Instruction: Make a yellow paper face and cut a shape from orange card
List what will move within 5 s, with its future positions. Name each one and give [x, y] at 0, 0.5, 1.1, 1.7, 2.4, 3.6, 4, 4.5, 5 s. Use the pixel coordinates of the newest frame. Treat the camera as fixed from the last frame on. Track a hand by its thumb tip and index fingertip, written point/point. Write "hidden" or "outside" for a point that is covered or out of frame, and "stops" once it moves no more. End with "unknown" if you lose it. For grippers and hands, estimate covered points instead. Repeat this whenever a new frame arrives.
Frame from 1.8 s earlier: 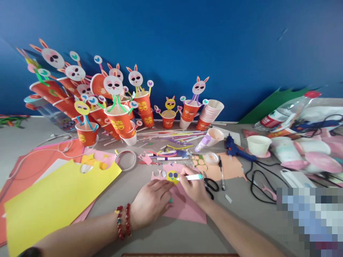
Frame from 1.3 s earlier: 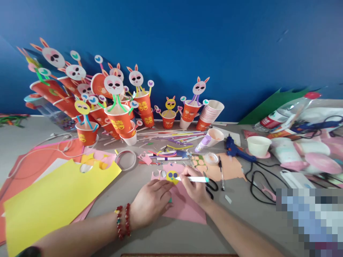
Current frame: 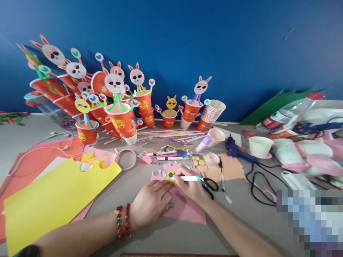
white marker with teal end: [188, 178] [186, 179] [194, 176] [218, 183] [212, 209] [204, 204] [217, 214] [188, 167] [162, 145]
teal marker cap: [171, 201] [171, 201] [170, 201] [169, 200] [180, 204] [178, 203] [188, 212] hidden hidden
left hand: [173, 205]/[171, 196] [173, 204]/[171, 197] [172, 203]/[172, 197] [174, 203]/[175, 197] [187, 212]/[182, 205] [184, 209]/[177, 205] [197, 223]/[195, 210] [176, 174]/[173, 176] [153, 153]/[152, 156]
right hand: [176, 174]/[179, 181] [173, 175]/[176, 181] [179, 171]/[182, 178] [201, 174]/[202, 183] [200, 198]/[197, 209] [193, 194]/[193, 208] [207, 197]/[182, 202] [194, 191]/[180, 174] [184, 189]/[176, 185]

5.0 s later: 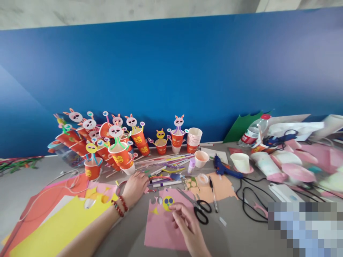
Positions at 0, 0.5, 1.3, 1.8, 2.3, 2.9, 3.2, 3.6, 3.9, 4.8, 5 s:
white marker with black tip: hidden [151, 176] [222, 197] [197, 222] [192, 212] [186, 211] stops
left hand: [149, 180]/[148, 184] [141, 176]/[142, 177] [164, 223]/[161, 243] [161, 227]/[163, 224] [160, 212]/[163, 207] [160, 209]/[166, 208] stops
right hand: [174, 212]/[170, 210] [172, 213]/[170, 221] [209, 189]/[207, 204] [183, 210]/[178, 204] [179, 204]/[180, 207] [175, 205]/[176, 212] stops

